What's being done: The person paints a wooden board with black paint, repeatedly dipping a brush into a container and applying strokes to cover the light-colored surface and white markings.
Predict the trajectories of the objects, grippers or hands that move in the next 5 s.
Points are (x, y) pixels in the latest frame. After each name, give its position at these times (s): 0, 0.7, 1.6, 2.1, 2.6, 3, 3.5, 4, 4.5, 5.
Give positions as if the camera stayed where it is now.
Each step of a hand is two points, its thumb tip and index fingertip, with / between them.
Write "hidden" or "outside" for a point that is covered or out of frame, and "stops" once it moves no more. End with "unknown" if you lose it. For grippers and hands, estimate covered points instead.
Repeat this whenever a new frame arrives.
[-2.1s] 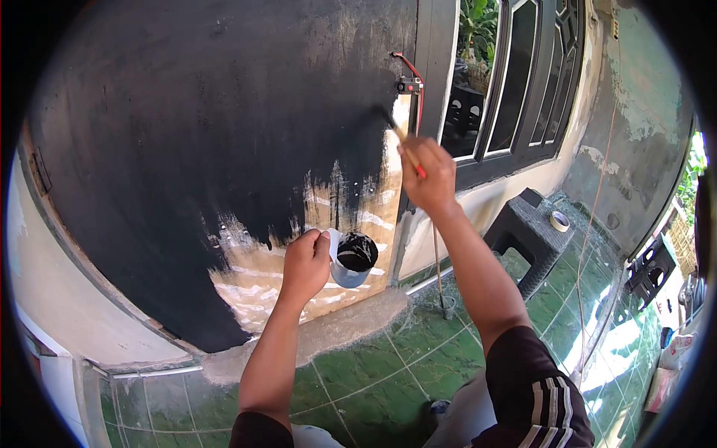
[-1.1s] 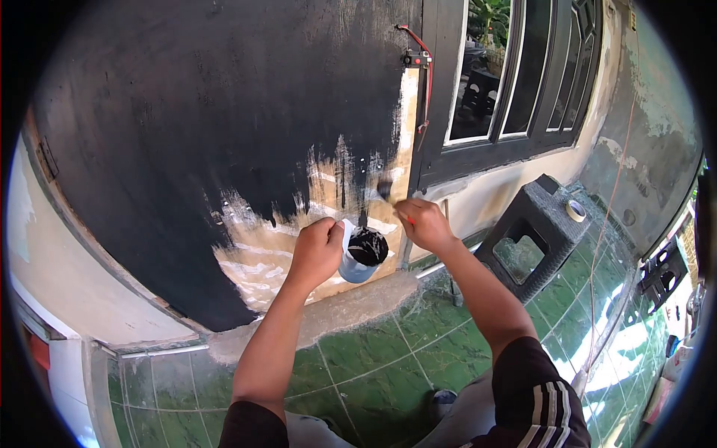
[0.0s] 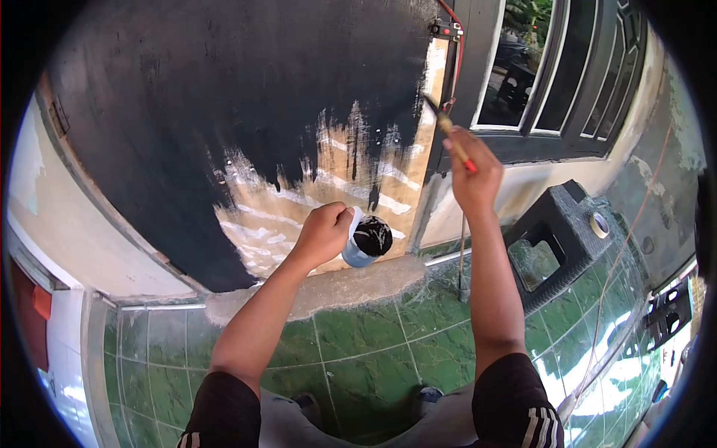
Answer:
paintbrush with red-tipped wooden handle: (448, 130) (455, 138) (404, 33) (411, 33) (441, 53) (430, 69) (426, 76) (441, 71) (446, 76) (424, 166)
small plastic cup of black paint: (369, 241) (378, 240) (360, 228) (364, 231) (366, 232) (368, 233) (370, 237) (375, 244) (381, 259) (382, 267)
left hand: (350, 209)/(342, 223) (354, 211)/(358, 222) (341, 200)/(344, 212) (345, 202)/(347, 215) (346, 201)/(348, 214) (349, 201)/(352, 213) (352, 205)/(353, 219) (361, 212)/(357, 226) (370, 228)/(366, 241) (371, 240)/(368, 252)
right hand: (453, 143)/(451, 134) (456, 144)/(460, 138) (396, 33)/(402, 37) (392, 47)/(398, 48) (443, 55)/(446, 59) (426, 70)/(431, 73) (423, 73)/(428, 77) (437, 78)/(441, 80) (449, 82)/(445, 79) (425, 168)/(421, 164)

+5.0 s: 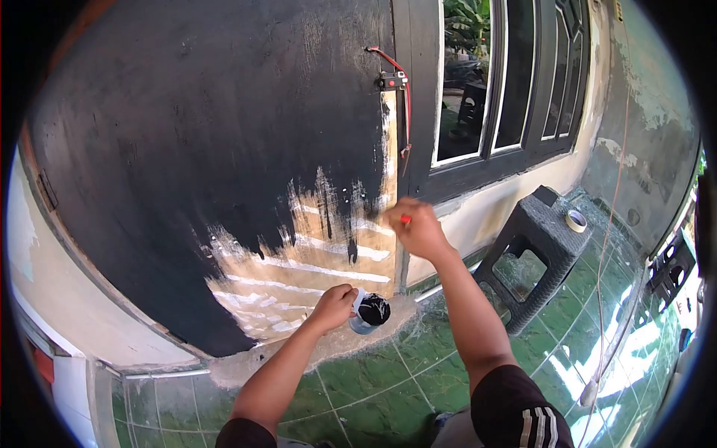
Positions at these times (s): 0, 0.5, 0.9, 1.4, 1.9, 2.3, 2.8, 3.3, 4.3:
paintbrush with red-tipped wooden handle: (391, 216) (426, 211) (378, 266) (364, 269) (372, 258) (383, 243) (417, 139) (412, 134) (410, 133)
small plastic cup of black paint: (371, 314) (364, 291) (366, 285) (359, 283) (351, 274) (346, 264) (354, 256) (360, 260) (361, 263)
left hand: (356, 291)/(356, 302) (340, 267)/(342, 279) (341, 259)/(346, 272) (334, 259)/(341, 268) (322, 254)/(331, 262) (313, 248)/(321, 252) (319, 243)/(324, 246) (325, 246)/(330, 248) (330, 250)/(334, 251)
right hand: (392, 218)/(388, 215) (427, 208)/(431, 205) (372, 268)/(380, 264) (358, 274)/(364, 266) (371, 264)/(374, 256) (384, 249)/(383, 238) (421, 153)/(422, 141) (414, 142)/(411, 134) (416, 144)/(417, 134)

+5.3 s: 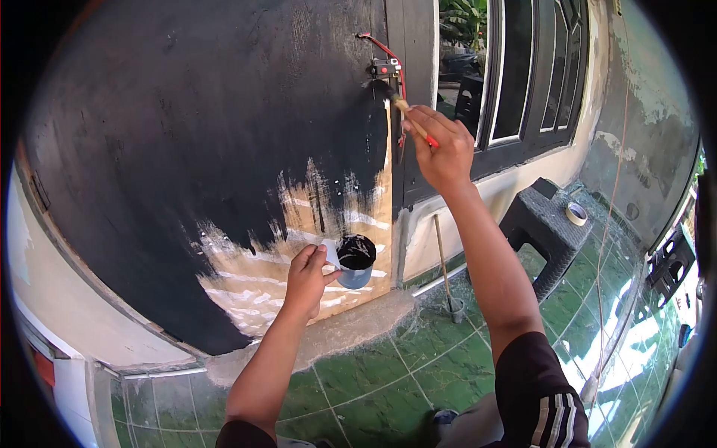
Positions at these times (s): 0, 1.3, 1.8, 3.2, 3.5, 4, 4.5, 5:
paintbrush with red-tipped wooden handle: (404, 111) (402, 145) (404, 196) (387, 145) (402, 108) (413, 106) (395, 115) (391, 109)
right hand: (411, 123)/(412, 114) (407, 149)/(404, 143) (408, 202)/(404, 195) (395, 152)/(393, 146) (410, 117)/(413, 109) (416, 109)/(418, 107) (395, 114)/(401, 113) (391, 109)/(398, 110)

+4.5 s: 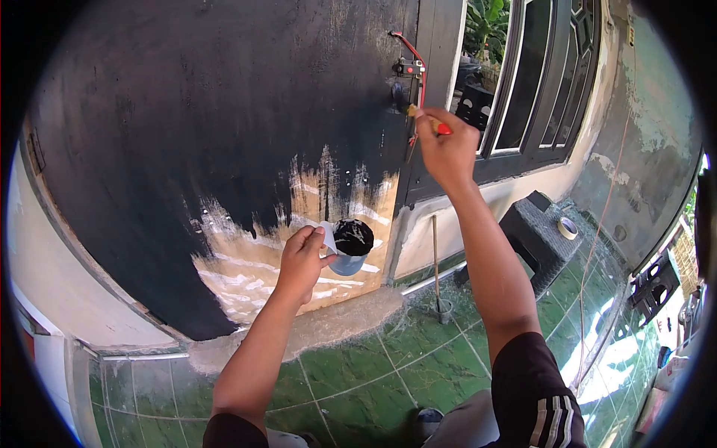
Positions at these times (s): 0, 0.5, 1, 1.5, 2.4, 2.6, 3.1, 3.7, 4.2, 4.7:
paintbrush with red-tipped wooden handle: (419, 114) (416, 108) (402, 196) (397, 157) (393, 237) (398, 219) (391, 237) (414, 179) (398, 221) (403, 189)
small plastic cup of black paint: (351, 245) (352, 246) (353, 254) (352, 253) (356, 266) (358, 281) (362, 280) (363, 287) stops
left hand: (321, 228)/(326, 234) (321, 228)/(326, 234) (323, 234)/(331, 242) (324, 233)/(330, 238) (334, 245)/(337, 250) (339, 260)/(342, 265) (341, 261)/(345, 268) (340, 267)/(345, 275) stops
right hand: (419, 113)/(424, 113) (416, 107)/(421, 109) (400, 196)/(402, 198) (396, 164)/(399, 156) (402, 242)/(395, 238) (404, 223)/(399, 220) (399, 250)/(392, 243) (417, 194)/(413, 184) (403, 229)/(400, 225) (411, 203)/(406, 197)

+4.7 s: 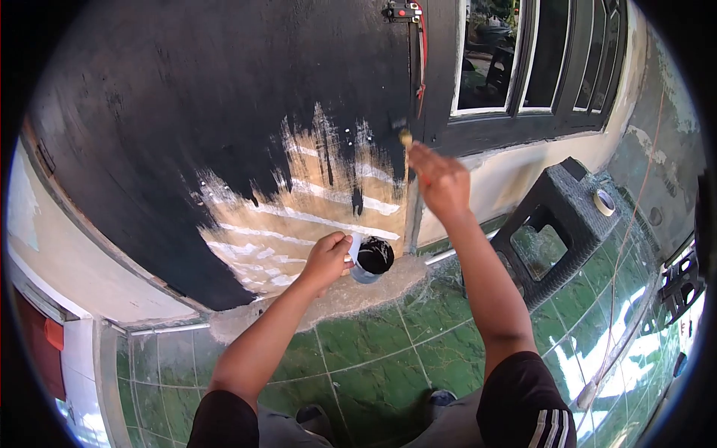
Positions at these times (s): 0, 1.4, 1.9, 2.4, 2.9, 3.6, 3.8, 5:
paintbrush with red-tipped wooden handle: (409, 146) (430, 94) (429, 79) (395, 187) (394, 211) (401, 228) (388, 224) (367, 248)
small plastic cup of black paint: (373, 259) (371, 267) (373, 269) (368, 282) (368, 281) (364, 269) (360, 264) (359, 263)
left hand: (348, 237)/(355, 245) (349, 246)/(353, 255) (350, 248)/(355, 255) (353, 258)/(354, 269) (353, 258)/(354, 267) (345, 250)/(348, 256) (342, 247)/(344, 256) (337, 244)/(343, 254)
right hand: (419, 162)/(413, 155) (435, 89)/(440, 91) (432, 84)/(432, 83) (407, 186)/(398, 187) (402, 211)/(397, 209) (406, 228)/(405, 223) (388, 227)/(395, 219) (375, 251)/(369, 249)

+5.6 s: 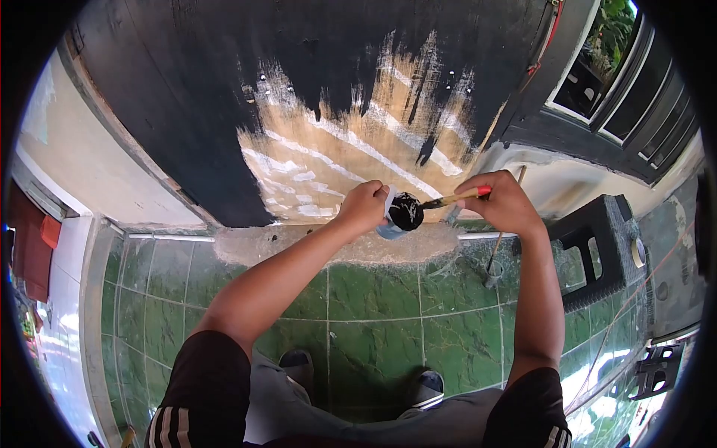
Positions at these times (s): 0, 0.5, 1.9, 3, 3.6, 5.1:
paintbrush with red-tipped wooden handle: (453, 198) (473, 178) (537, 135) (477, 197) (510, 158) (508, 142)
small plastic cup of black paint: (401, 215) (400, 216) (401, 239) (407, 241) (407, 245) (409, 248)
left hand: (387, 187)/(387, 199) (384, 190)/(386, 200) (388, 210)/(389, 220) (393, 213)/(394, 222) (394, 218)/(394, 228) (397, 222)/(397, 231)
right hand: (462, 203)/(462, 195) (483, 176)/(482, 174) (537, 152)/(538, 141) (489, 207)/(483, 199) (518, 177)/(510, 166) (513, 169)/(510, 158)

